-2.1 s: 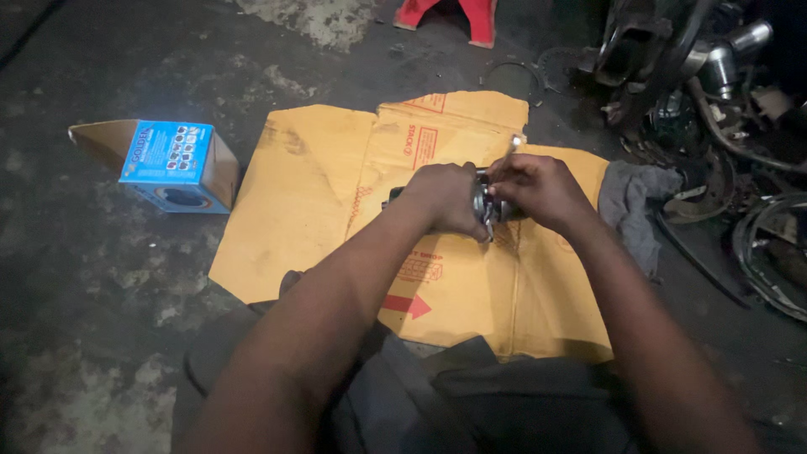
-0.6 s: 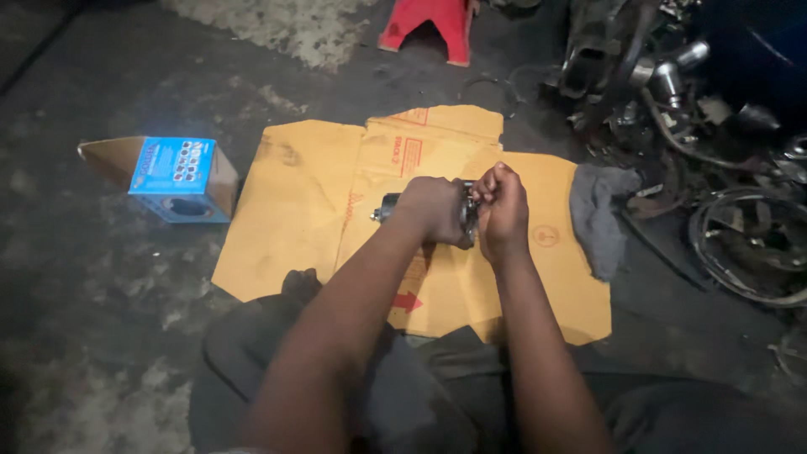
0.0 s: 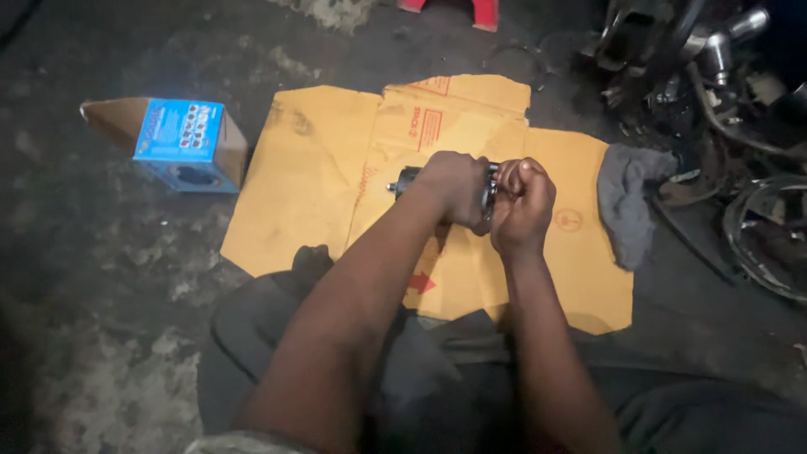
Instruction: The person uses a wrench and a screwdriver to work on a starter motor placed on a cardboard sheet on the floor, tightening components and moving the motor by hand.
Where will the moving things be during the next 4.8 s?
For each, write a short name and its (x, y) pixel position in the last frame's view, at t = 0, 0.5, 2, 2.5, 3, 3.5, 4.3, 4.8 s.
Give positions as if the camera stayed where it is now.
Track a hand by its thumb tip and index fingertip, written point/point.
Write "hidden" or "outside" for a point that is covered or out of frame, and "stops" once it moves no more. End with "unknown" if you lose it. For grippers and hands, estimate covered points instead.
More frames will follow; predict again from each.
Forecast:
small silver wrench: hidden hidden hidden hidden hidden (602, 23) (479, 244) (516, 270)
left hand: (474, 226)/(468, 188) (478, 228)/(473, 175) (461, 222)/(472, 174) (485, 229)/(497, 129) (474, 233)/(505, 158) (474, 231)/(490, 164) (478, 234)/(486, 162) (487, 230)/(490, 153)
right hand: (526, 167)/(521, 191) (522, 172)/(505, 191) (526, 154)/(515, 169) (524, 168)/(500, 166) (515, 178)/(491, 194) outside (477, 226)/(466, 201) (479, 304)/(500, 291)

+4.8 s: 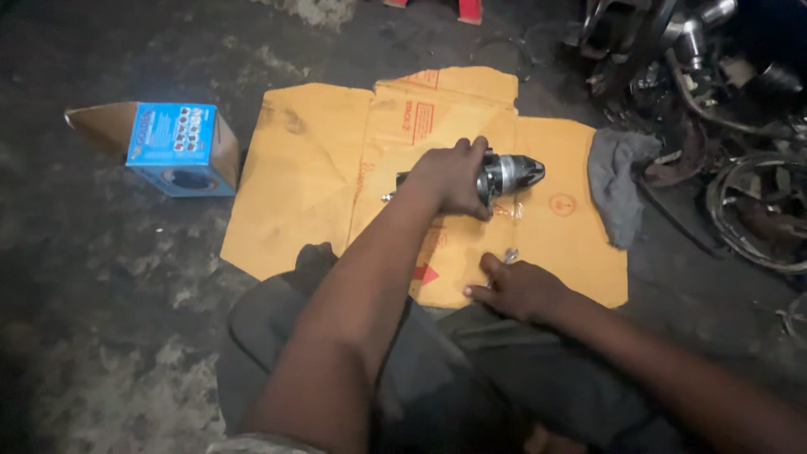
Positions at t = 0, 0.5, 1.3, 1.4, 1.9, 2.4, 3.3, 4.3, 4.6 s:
black and silver starter motor: (469, 180) (475, 171) (468, 157) (465, 156) (469, 156) stops
small silver wrench: (508, 260) (541, 194) hidden hidden hidden (502, 181) (504, 173) hidden hidden
left hand: (481, 221)/(480, 146) (479, 201)/(492, 145) (485, 203)/(486, 112) (481, 200)/(485, 112) (484, 201)/(486, 112) (484, 197)/(482, 119) (476, 200)/(479, 124) (483, 198)/(482, 125) (485, 200)/(486, 122)
right hand: (474, 294)/(493, 280) (542, 209)/(542, 199) (521, 172)/(533, 182) (523, 173)/(536, 181) (501, 182)/(514, 185) (499, 197)/(503, 191) (497, 195)/(499, 190) (541, 153)/(545, 147) (520, 150)/(533, 139)

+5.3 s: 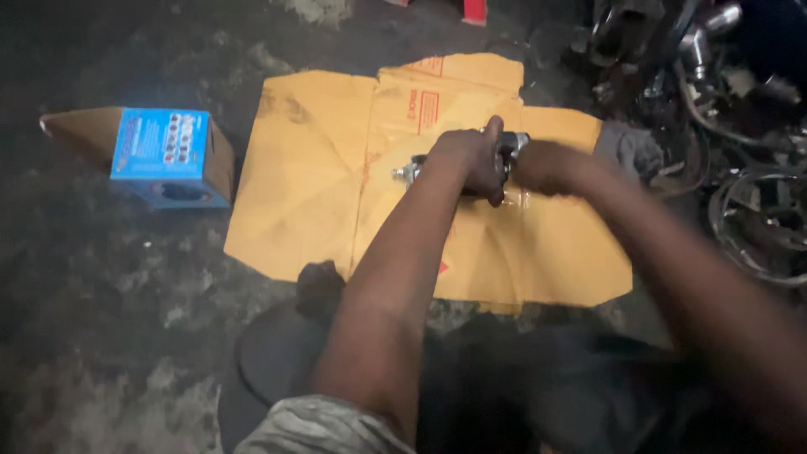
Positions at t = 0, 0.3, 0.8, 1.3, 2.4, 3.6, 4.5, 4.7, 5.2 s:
small silver wrench: hidden (526, 180) hidden hidden (535, 168) hidden hidden (518, 193) (511, 151)
right hand: (515, 185)/(525, 177) (522, 197)/(524, 197) (529, 163)/(534, 161) (522, 147)/(528, 142) (551, 172)/(550, 176) (504, 151)/(516, 159) (511, 188)/(520, 179) (517, 220)/(528, 202) (504, 160)/(501, 152)

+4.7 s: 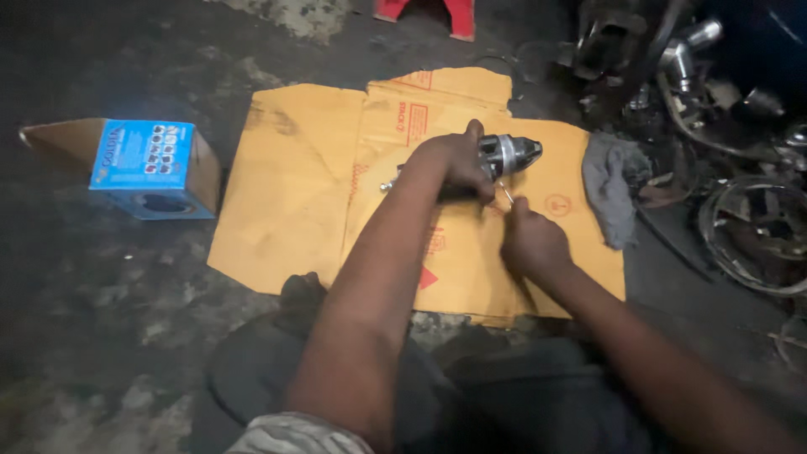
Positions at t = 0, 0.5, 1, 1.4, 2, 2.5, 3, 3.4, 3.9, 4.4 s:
small silver wrench: (509, 198) (500, 157) (491, 157) (512, 171) hidden hidden hidden (515, 196) hidden hidden
right hand: (510, 225)/(520, 206) (493, 166)/(490, 158) (493, 177)/(493, 169) (520, 177)/(509, 177) (516, 162)/(512, 169) (509, 156)/(516, 157) (505, 176)/(518, 163) (528, 205)/(534, 208) (520, 172)/(540, 175) (504, 162)/(523, 155)

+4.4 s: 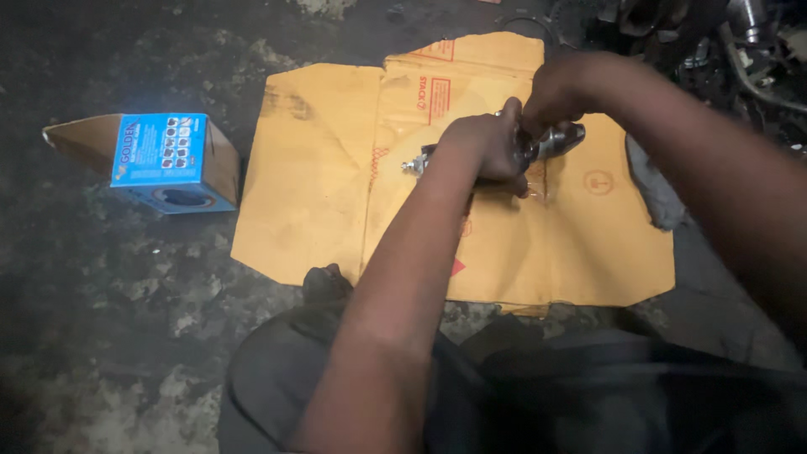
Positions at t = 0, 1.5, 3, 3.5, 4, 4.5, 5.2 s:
black and silver starter motor: (497, 148) (495, 152) (485, 163) (498, 161) stops
small silver wrench: hidden (536, 144) (526, 107) hidden hidden hidden (552, 157)
left hand: (518, 197)/(512, 117) (513, 196)/(506, 118) (495, 213)/(499, 118) (513, 195)/(500, 137) stops
right hand: (536, 139)/(559, 130) (524, 163)/(524, 154) (523, 115)/(523, 124) (559, 174)/(562, 169) (541, 155)/(560, 148) (528, 152)/(542, 142) (565, 162)/(567, 160)

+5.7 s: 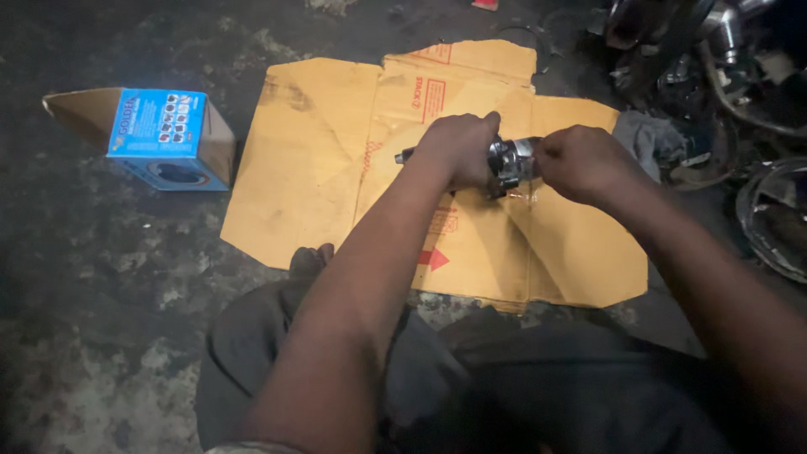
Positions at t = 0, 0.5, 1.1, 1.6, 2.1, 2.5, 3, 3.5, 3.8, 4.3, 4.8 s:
small silver wrench: (530, 156) hidden hidden hidden hidden (538, 128) (541, 127) (544, 126) (545, 126) hidden hidden
left hand: (490, 188)/(486, 138) (493, 194)/(486, 140) (498, 186)/(489, 129) (499, 185)/(491, 128) (498, 180)/(492, 125) (501, 181)/(495, 124) (499, 183)/(492, 128) (499, 183)/(493, 127) (497, 179)/(494, 124) (496, 185)/(489, 130) (491, 192)/(492, 135)
right hand: (539, 164)/(548, 164) (533, 163)/(542, 165) (540, 157)/(545, 156) (546, 143)/(560, 146) (563, 134)/(573, 133) (536, 126)/(552, 138) (546, 131)/(567, 131) (545, 137)/(569, 133) (556, 122)/(554, 125) (541, 139)/(554, 138) (534, 157)/(548, 151)

